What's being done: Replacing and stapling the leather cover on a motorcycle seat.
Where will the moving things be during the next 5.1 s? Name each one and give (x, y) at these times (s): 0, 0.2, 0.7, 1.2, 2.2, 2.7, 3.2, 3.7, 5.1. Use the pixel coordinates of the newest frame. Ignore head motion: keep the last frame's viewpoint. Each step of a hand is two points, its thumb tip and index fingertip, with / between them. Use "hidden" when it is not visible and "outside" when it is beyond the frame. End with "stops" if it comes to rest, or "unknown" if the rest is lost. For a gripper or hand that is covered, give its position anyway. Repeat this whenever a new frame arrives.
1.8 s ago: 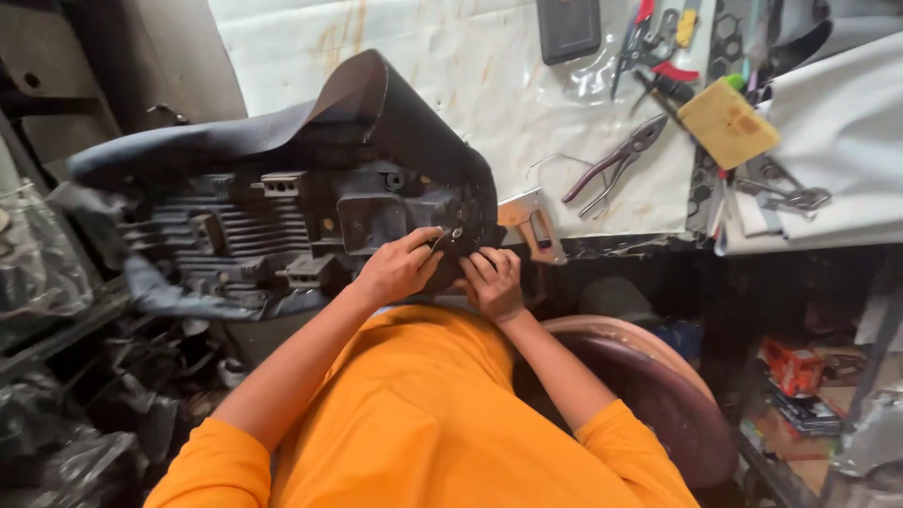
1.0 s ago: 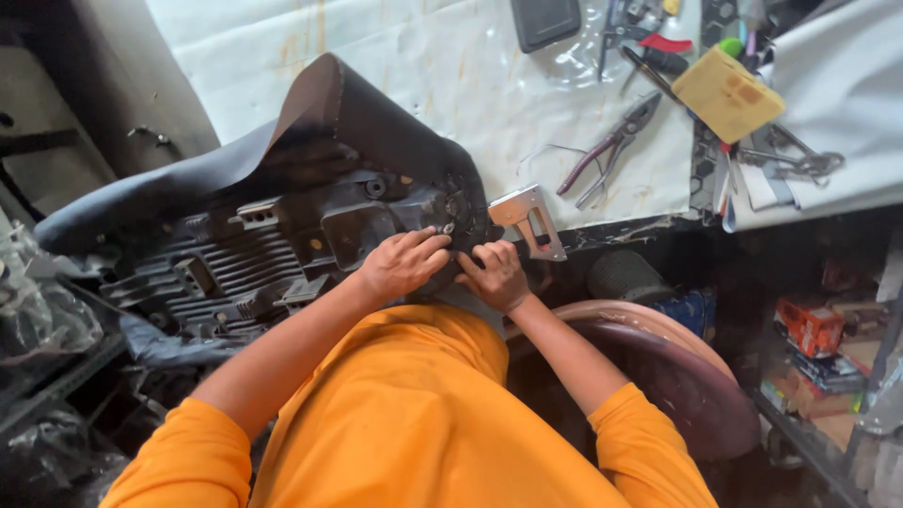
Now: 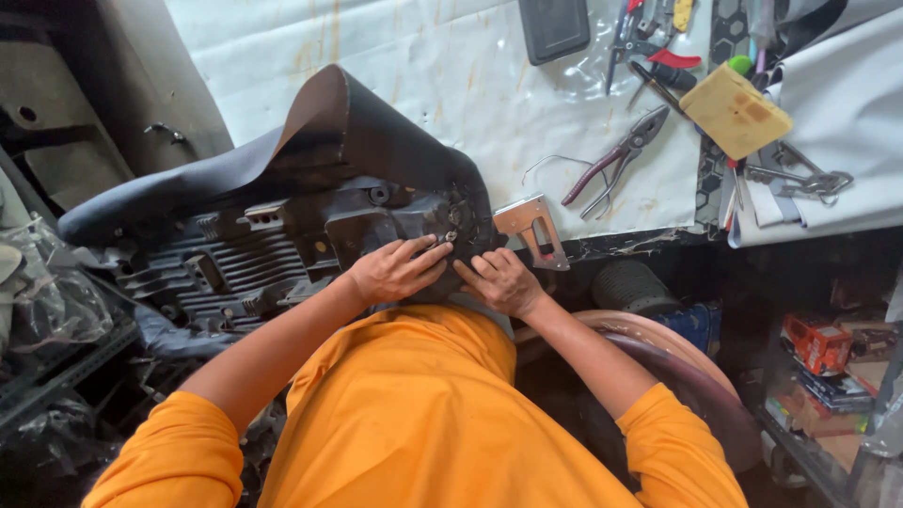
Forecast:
motorcycle seat with black leather cover: (286, 237) (285, 235) (290, 227) (284, 222) (287, 220) (282, 209) (281, 213) (268, 208) (236, 204)
silver staple gun: (533, 231) (533, 231) (533, 231) (533, 231) (538, 221) (501, 240) (501, 232) (487, 236) (490, 486)
left hand: (424, 272)/(442, 255) (423, 274)/(437, 254) (453, 251)/(452, 242) (450, 226)/(442, 224) (456, 225)/(404, 145) (460, 219)/(415, 144) (457, 207)/(415, 143) (450, 204)/(411, 137) (483, 303)/(488, 248)
right hand: (464, 286)/(456, 261) (462, 288)/(455, 264) (469, 254)/(475, 247) (455, 231)/(462, 230) (490, 249)/(540, 217) (509, 276)/(494, 265) (484, 250)/(491, 247) (489, 269)/(481, 262) (550, 439)/(531, 394)

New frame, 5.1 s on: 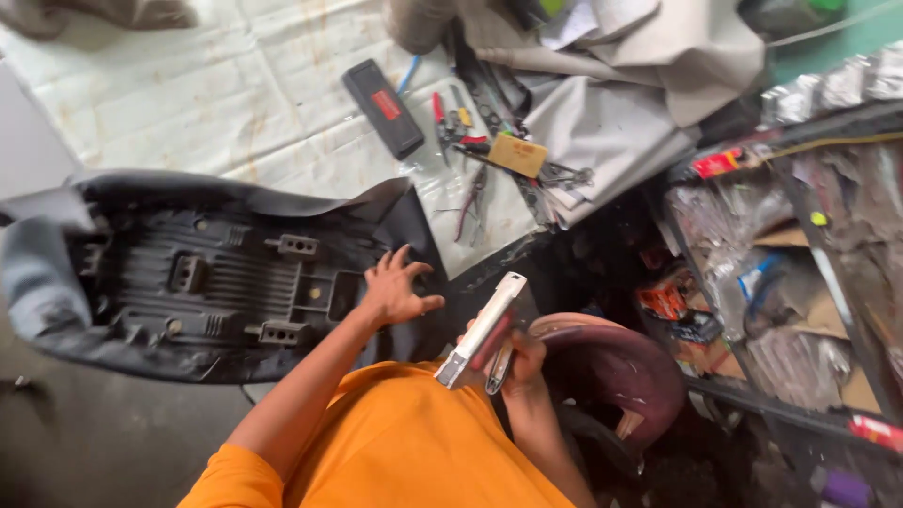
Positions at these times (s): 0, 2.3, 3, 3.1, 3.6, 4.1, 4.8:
motorcycle seat with black leather cover: (233, 275) hidden (242, 215) stops
silver staple gun: (484, 334) (359, 141) (598, 88) (588, 99) (451, 174) (368, 183) (415, 138)
strip of staples: hidden hidden (624, 167) (604, 132) (492, 178) (469, 169) (560, 214)
left hand: (440, 305)/(428, 271) (331, 146)/(329, 134) (585, 121)/(568, 92) (583, 132)/(564, 102) (468, 194)/(450, 167) (409, 224)/(402, 187) (428, 163)/(424, 158)
right hand: (517, 335)/(492, 313) (659, 169)/(663, 170) (650, 183)/(651, 173) (625, 140)/(630, 131) (513, 188)/(517, 178) (492, 149)/(481, 141) (570, 200)/(559, 193)

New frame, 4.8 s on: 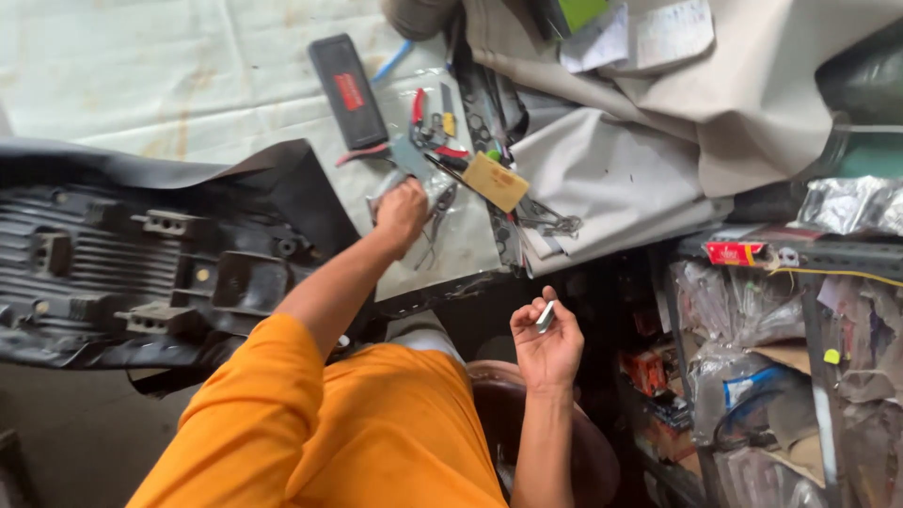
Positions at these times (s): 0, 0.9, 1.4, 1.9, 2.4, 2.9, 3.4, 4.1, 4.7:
silver staple gun: (399, 176) (425, 251) (452, 258) (457, 257) (463, 264) (467, 264) (467, 281) (479, 274) (478, 277)
strip of staples: (545, 316) (547, 210) hidden hidden hidden hidden (549, 221) (502, 230) hidden
left hand: (416, 199)/(412, 192) (433, 245)/(441, 225) (465, 278)/(461, 249) (469, 275)/(465, 252) (468, 285)/(472, 262) (468, 284)/(473, 272) (476, 274)/(480, 251) (486, 286)/(496, 244) (490, 271)/(493, 255)
right hand: (560, 302)/(549, 289) (561, 184)/(544, 170) (461, 229)/(461, 214) (482, 224)/(483, 223) (487, 237)/(480, 232) (493, 234)/(488, 231) (532, 229)/(527, 199) (506, 213)/(502, 191) (529, 234)/(519, 203)

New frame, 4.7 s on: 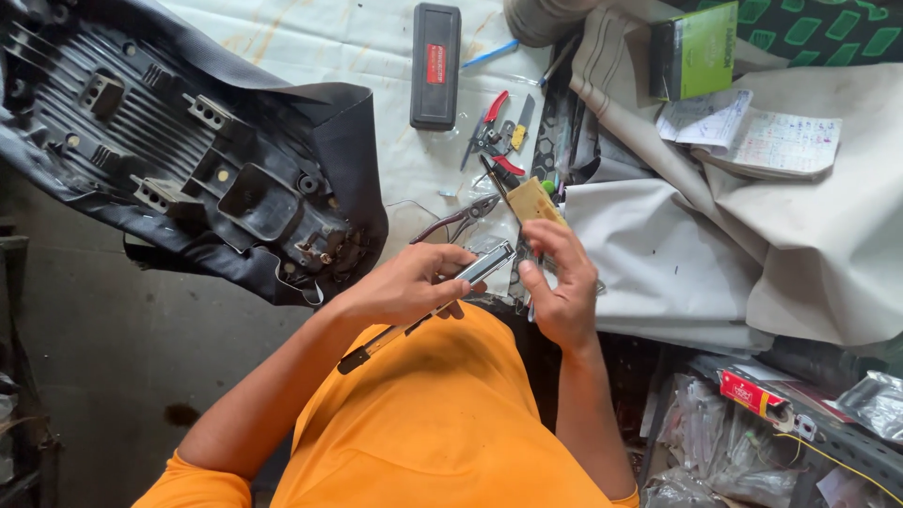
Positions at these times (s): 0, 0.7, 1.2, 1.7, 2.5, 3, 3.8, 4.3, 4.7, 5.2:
motorcycle seat with black leather cover: (186, 144) (186, 144) (186, 144) (186, 144) (186, 144) (186, 144) (186, 144) (51, 168) (151, 153) (89, 213)
silver staple gun: (454, 284) (455, 292) (450, 287) (309, 207) (303, 226) (383, 249) (489, 279) (420, 306) (438, 198) (438, 171)
left hand: (468, 285)/(479, 269) (461, 305)/(474, 281) (468, 259)/(455, 289) (237, 194)/(295, 202) (270, 208)/(303, 225) unknown
right hand: (523, 266)/(527, 231) (484, 287)/(499, 260) (512, 291)/(517, 284) (371, 330)/(377, 305) (412, 188)/(421, 184) (562, 225)/(565, 229) (613, 326)/(583, 298) (411, 330)/(412, 295) (396, 237)/(411, 218) (299, 287)/(308, 277)

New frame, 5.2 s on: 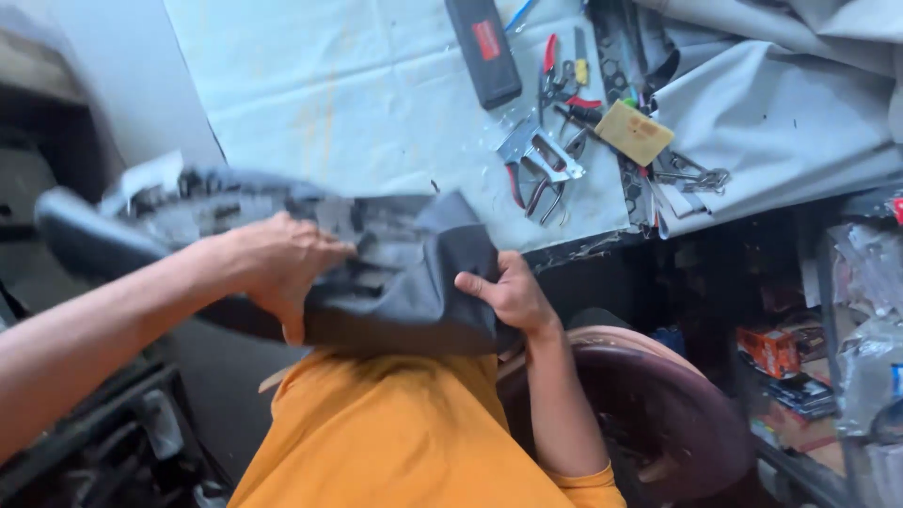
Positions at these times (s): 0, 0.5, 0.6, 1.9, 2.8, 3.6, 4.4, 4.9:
motorcycle seat with black leather cover: (289, 261) (285, 213) (294, 213) (326, 253) (267, 201) (255, 213) (276, 150) (258, 123)
silver staple gun: (538, 158) (538, 158) (538, 158) (538, 158) (538, 158) (538, 158) (529, 159) (451, 221)
left hand: (294, 330)/(349, 238) (496, 241)/(468, 223) (495, 233)/(461, 230) (442, 237)/(426, 233) (410, 214)/(402, 193) (407, 200)/(394, 185) (415, 183)/(413, 162) (414, 175)/(415, 161)
right hand: (461, 275)/(462, 267) (500, 209)/(490, 226) (497, 208)/(496, 228) (493, 257)/(483, 264) (419, 217)/(440, 172) (415, 223)/(437, 206) (531, 188)/(513, 155) (443, 229)/(454, 236)

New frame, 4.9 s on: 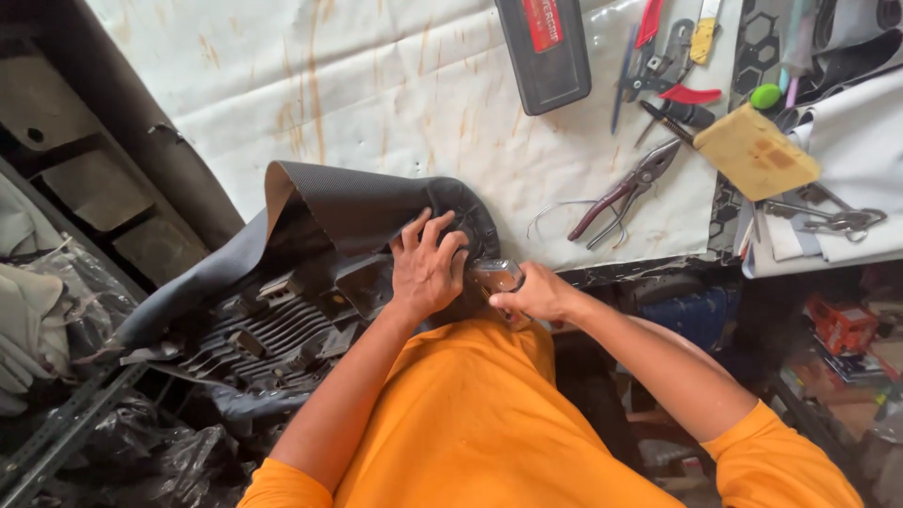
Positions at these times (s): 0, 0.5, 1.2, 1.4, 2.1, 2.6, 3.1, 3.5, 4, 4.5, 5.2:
motorcycle seat with black leather cover: (303, 289) (301, 289) (286, 348) (287, 344) (282, 336) (290, 333) (297, 354) (312, 335) (320, 323) (329, 318) (314, 312)
silver staple gun: (499, 282) (539, 271) (561, 217) (561, 217) (561, 217) (561, 217) (565, 224) (586, 224) (586, 224) (586, 224) (590, 186)
left hand: (462, 260)/(462, 248) (460, 255)/(455, 242) (429, 330)/(415, 311) (416, 382)/(391, 359) (442, 365)/(420, 338) (442, 338)/(435, 334) (448, 359)/(440, 353) (456, 369)/(438, 347) (455, 365)/(443, 349) (479, 315)/(464, 297) (461, 292)/(458, 294)
right hand: (494, 306)/(504, 307) (542, 305)/(539, 284) (467, 342)/(459, 318) (469, 329)/(459, 306) (470, 351)/(469, 286) (483, 328)/(484, 280) (502, 269)/(516, 243) (466, 372)/(452, 357) (475, 347)/(482, 357) (476, 293)/(475, 292) (559, 218)/(608, 173)

